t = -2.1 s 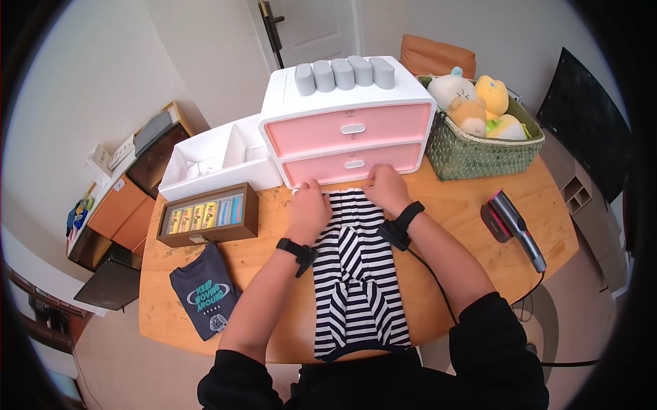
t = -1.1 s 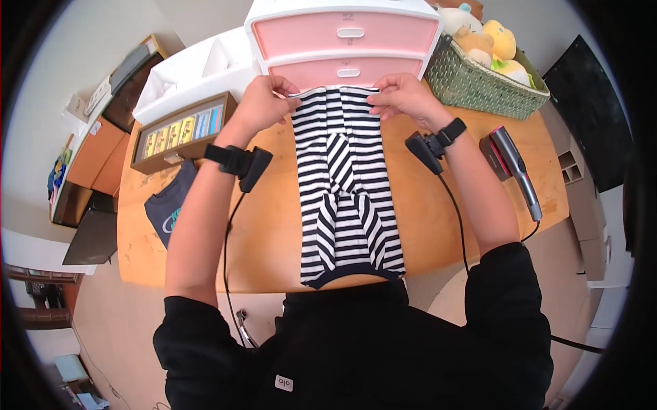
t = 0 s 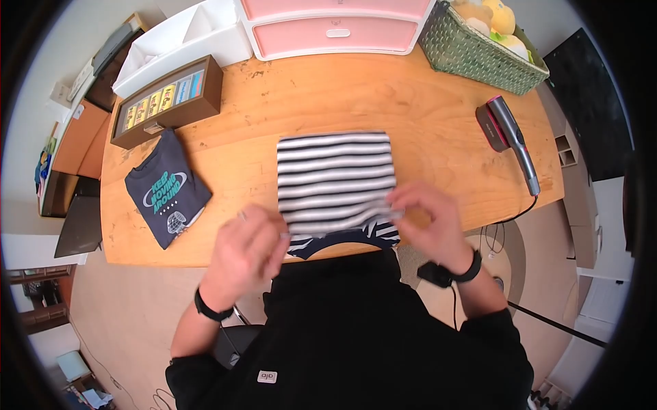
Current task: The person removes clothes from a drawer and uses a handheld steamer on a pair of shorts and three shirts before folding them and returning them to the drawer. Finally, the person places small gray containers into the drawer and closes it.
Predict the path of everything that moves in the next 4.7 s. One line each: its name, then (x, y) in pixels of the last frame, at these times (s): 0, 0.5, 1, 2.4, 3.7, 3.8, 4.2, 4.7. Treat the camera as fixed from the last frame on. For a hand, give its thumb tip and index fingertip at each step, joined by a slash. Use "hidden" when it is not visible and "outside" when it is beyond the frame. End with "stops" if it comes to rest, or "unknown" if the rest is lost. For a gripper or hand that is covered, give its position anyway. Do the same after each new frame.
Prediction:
navy and white striped shirt: (337, 187) (338, 197) (340, 199) (342, 69) (333, 171) stops
lower pink drawer: (337, 35) (337, 35) (337, 35) (337, 35) (332, 32) (330, 31) (335, 54) (340, 82)
left hand: (282, 232)/(282, 231) (287, 258)/(290, 256) (291, 156)/(280, 153) (292, 98)/(295, 74) (287, 142)/(276, 142) (285, 145)/(271, 142) (286, 149)/(273, 146) (286, 151)/(274, 150)
right hand: (395, 219)/(399, 209) (395, 244)/(398, 241) (392, 160)/(399, 151) (417, 82)/(405, 59) (341, 29)/(337, 38) (340, 26)/(335, 35) (347, 53)/(340, 59) (354, 86)/(347, 101)

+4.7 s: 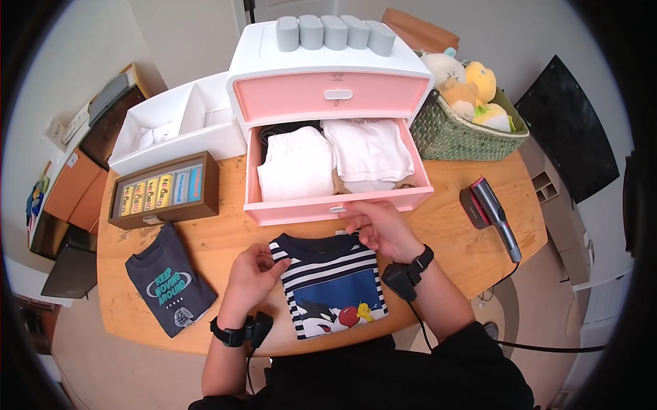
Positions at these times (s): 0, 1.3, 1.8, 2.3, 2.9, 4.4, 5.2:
navy and white striped shirt: (331, 287) (402, 196) (409, 160) (399, 156) (372, 161) stops
lower pink drawer: (338, 205) (353, 213) stops
left hand: (288, 263)/(275, 258) (317, 209)/(309, 183) (340, 159)/(337, 143) (341, 124)/(336, 116) (319, 125)/(313, 122) (355, 194)/(338, 131) (312, 194)/(295, 155)
right hand: (350, 204)/(343, 215) (460, 182)/(455, 161) (454, 151)/(450, 144) (445, 131)/(435, 125) (406, 130)/(407, 125) (401, 185)/(390, 142) (420, 193)/(424, 162)

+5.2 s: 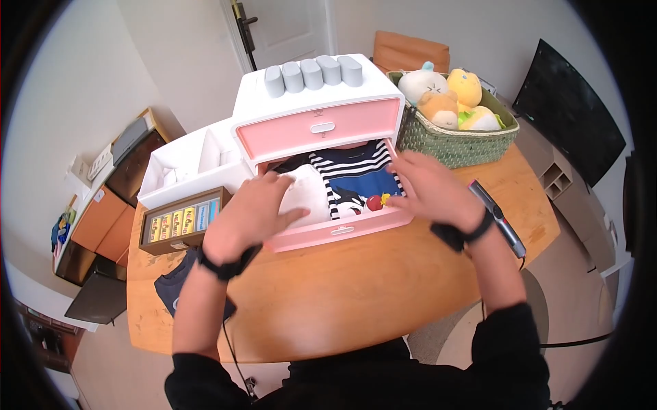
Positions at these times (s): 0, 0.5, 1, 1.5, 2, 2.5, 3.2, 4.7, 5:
lower pink drawer: (341, 227) (330, 214) (326, 163) stops
dark gray printed T-shirt: (172, 285) (172, 285) (172, 285) (172, 285) (182, 312) (206, 301) (239, 287) (353, 286) (355, 282)
left hand: (302, 212)/(288, 183) (306, 245)/(294, 222) (306, 224)/(292, 203) (173, 308)/(156, 305) (202, 305)/(199, 301) (188, 278)/(182, 274) (196, 278)/(193, 272) (335, 262)/(319, 260) (329, 217)/(316, 217)
right hand: (395, 201)/(396, 173) (344, 235)/(343, 222) (350, 183)/(345, 177) (357, 183)/(351, 184) (326, 216)/(327, 214) (220, 253)/(226, 253) (306, 229)/(303, 218) (378, 238)/(382, 230) (353, 205)/(365, 199)

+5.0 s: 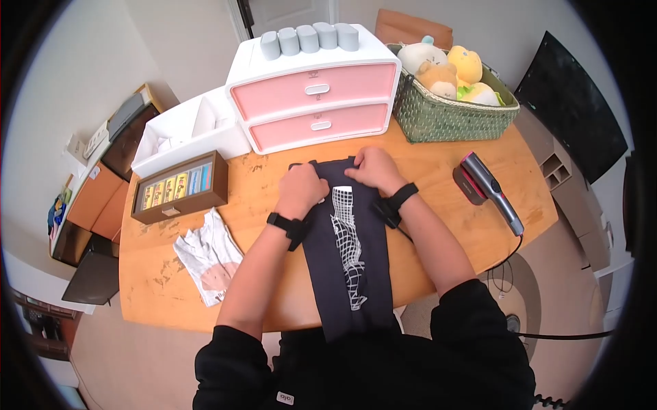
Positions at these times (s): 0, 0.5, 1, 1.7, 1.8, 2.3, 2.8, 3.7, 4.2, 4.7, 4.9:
dark gray printed T-shirt: (347, 249) (348, 240) (346, 244) (347, 241) (347, 242) (346, 245) (341, 252) (336, 260) (331, 265) (335, 284) (337, 314)
left hand: (322, 181)/(309, 180) (333, 183)/(327, 183) (312, 170)/(307, 166) (312, 170)/(290, 149) (312, 191)/(297, 166) (334, 322)/(322, 300) (284, 315)/(292, 318) (229, 290)/(242, 286) (224, 333)/(240, 321) (213, 333)/(220, 327) (156, 298)/(167, 292)
right hand: (348, 170)/(360, 165) (350, 159)/(353, 161) (352, 166)/(357, 159) (353, 158)/(362, 146) (362, 168)/(365, 155) (386, 309)/(402, 298) (414, 288)/(409, 292) (424, 264)/(424, 265) (465, 293)/(459, 292) (472, 275)/(479, 258) (505, 232)/(501, 218)

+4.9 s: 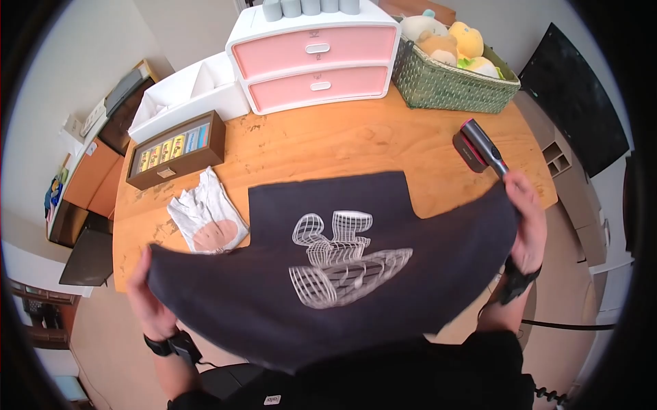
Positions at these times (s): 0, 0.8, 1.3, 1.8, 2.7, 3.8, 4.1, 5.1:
dark gray printed T-shirt: (334, 261) (322, 108) (334, 195) (334, 195) (336, 206) (337, 205) (340, 205) (352, 204)
left hand: (144, 252)/(155, 245) (140, 123)/(166, 124) (211, 246)/(236, 256) (290, 279)/(299, 286) (227, 271)/(229, 278) (232, 271)/(228, 273) (232, 274)/(228, 276) (315, 283)/(322, 270)
right hand: (508, 185)/(503, 172) (487, 76)/(479, 73) (467, 197)/(465, 192) (427, 237)/(433, 235) (456, 238)/(459, 247) (449, 228)/(452, 232) (470, 226)/(473, 233) (421, 256)/(424, 252)

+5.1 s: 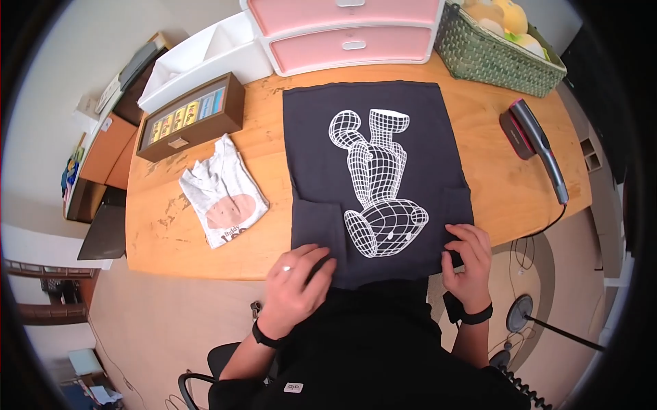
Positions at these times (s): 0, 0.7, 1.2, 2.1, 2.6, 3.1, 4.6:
dark gray printed T-shirt: (375, 182) (375, 181) (375, 181) (389, 188) (405, 182) (401, 177) (383, 182)
left hand: (324, 273)/(331, 261) (316, 258)/(309, 246) (305, 226)/(301, 209) (435, 85)/(437, 86) (436, 80)/(446, 78) (441, 74)/(442, 74) (398, 77)/(393, 67)
right hand: (449, 252)/(453, 249) (461, 247)/(469, 245) (468, 247)/(473, 250) (474, 244)/(477, 249) (491, 238)/(494, 243) (489, 239)/(494, 241) (451, 274)/(450, 273)

